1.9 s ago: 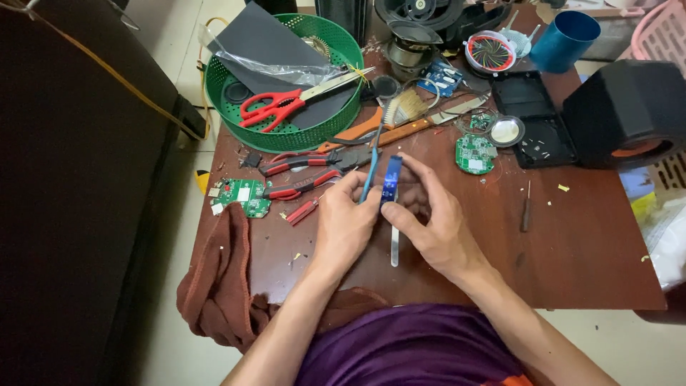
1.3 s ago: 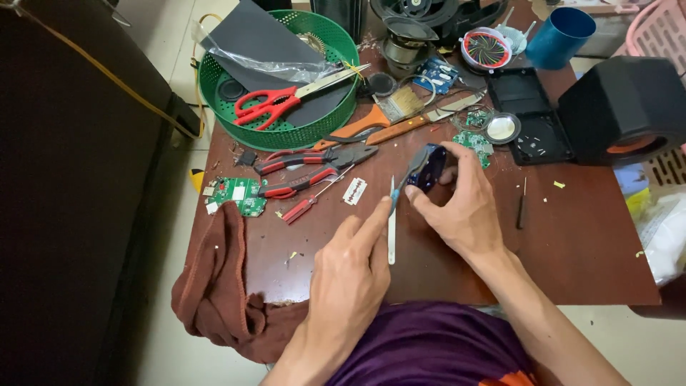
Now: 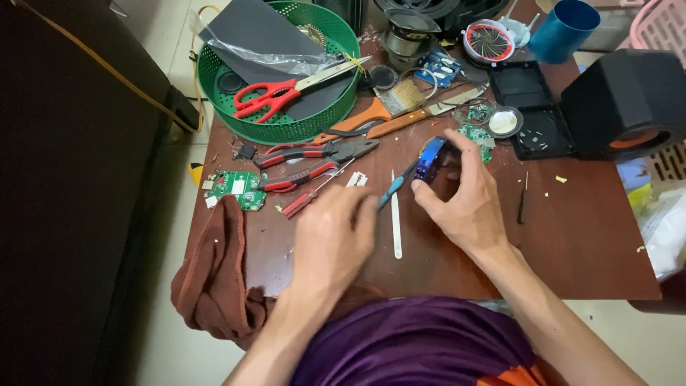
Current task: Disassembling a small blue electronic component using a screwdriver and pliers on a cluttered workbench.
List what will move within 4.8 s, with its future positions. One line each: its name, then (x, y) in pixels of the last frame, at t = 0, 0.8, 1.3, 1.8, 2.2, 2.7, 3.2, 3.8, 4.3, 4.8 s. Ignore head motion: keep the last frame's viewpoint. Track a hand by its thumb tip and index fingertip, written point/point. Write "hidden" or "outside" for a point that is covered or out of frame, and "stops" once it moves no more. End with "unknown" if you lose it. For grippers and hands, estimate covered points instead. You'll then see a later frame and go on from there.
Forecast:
round blue speaker housing: (431, 161) (431, 167) (425, 177) (417, 177) (419, 182) (424, 184) (425, 186) (432, 173) (437, 169) (437, 170)
blue toothbrush: (394, 187) (389, 173) stops
long metal tweezers: (396, 217) (387, 207) (383, 201) (352, 169) (364, 192) (374, 201) (372, 198) (358, 180) (362, 140) (383, 124)
left hand: (372, 203)/(375, 196) (366, 209)/(358, 204) (373, 199)/(390, 179) (370, 162)/(379, 168) (402, 181)/(388, 180) (403, 177)/(393, 177) (399, 177)/(393, 183) (384, 170)/(375, 174) (369, 157)/(360, 141) (353, 195)/(345, 187)
right hand: (416, 187)/(449, 132) (426, 195)/(437, 132) (441, 205)/(405, 152) (437, 201)/(401, 153) (404, 193)/(401, 158) (420, 177)/(409, 170) (418, 182)/(410, 173) (436, 171)/(428, 148) (439, 170)/(431, 142) (437, 169)/(427, 148)

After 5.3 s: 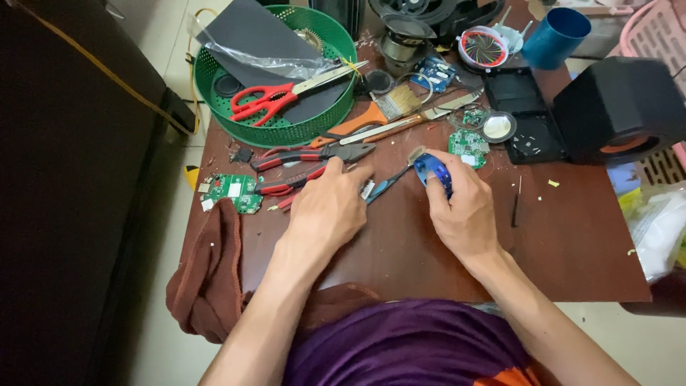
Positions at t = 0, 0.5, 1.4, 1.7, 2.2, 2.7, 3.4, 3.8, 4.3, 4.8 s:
round blue speaker housing: (433, 174) (433, 173) (432, 173) (433, 173) (430, 175) (414, 186) stops
razor blade: (367, 189) (370, 187) (369, 189) (372, 189) (364, 179) (384, 165) (393, 170) stops
left hand: (353, 199)/(366, 182) (356, 195)/(369, 180) (364, 199)/(348, 181) (372, 199)/(348, 183) (376, 183)/(363, 167) (386, 169)/(387, 179) (391, 172)/(394, 175) (391, 173)/(394, 176) (391, 175)/(394, 177) (393, 178)/(395, 181)
right hand: (433, 174)/(424, 155) (433, 176)/(425, 156) (433, 176)/(425, 157) (433, 175)/(424, 157) (429, 175)/(422, 157) (414, 188)/(403, 162) (419, 183)/(405, 164) (424, 183)/(404, 164) stops

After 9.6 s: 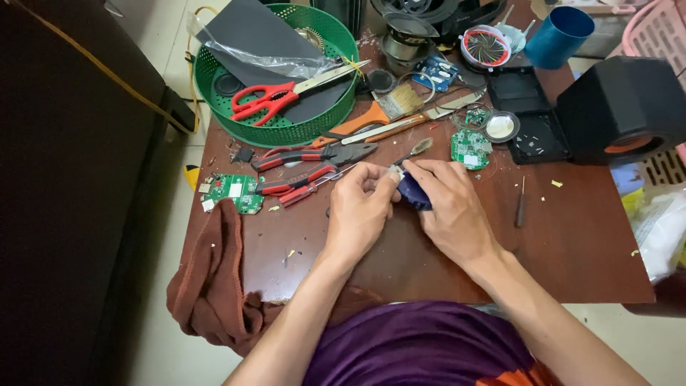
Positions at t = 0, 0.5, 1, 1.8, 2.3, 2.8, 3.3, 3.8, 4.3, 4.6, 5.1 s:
round blue speaker housing: (413, 190) (416, 187) (422, 184) stops
razor blade: (396, 172) (391, 173) (395, 173) (396, 178) (397, 175) (397, 174) (397, 174) (398, 179) (400, 185) (398, 181) (394, 172)
left hand: (394, 176)/(396, 179) (390, 177)/(391, 181) (390, 178)/(394, 174) (394, 184)/(390, 181) (395, 184)/(388, 184) (395, 181)/(390, 182) (396, 181)/(390, 182) (395, 188)/(391, 189) (397, 190)/(390, 190) (397, 188)/(389, 188) (393, 180)/(388, 182)
right hand: (419, 189)/(403, 167) (415, 205)/(415, 160) (411, 200)/(427, 156) stops

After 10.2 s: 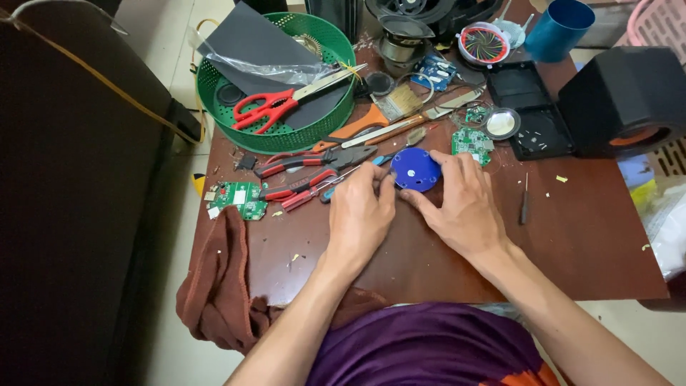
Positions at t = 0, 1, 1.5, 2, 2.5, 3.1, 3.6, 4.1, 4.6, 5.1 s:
right hand: (407, 194)/(431, 154) (411, 198)/(430, 152) (411, 196)/(429, 152) (413, 196)/(428, 151) (412, 197)/(427, 152) (415, 197)/(427, 152) (422, 207)/(414, 160) stops

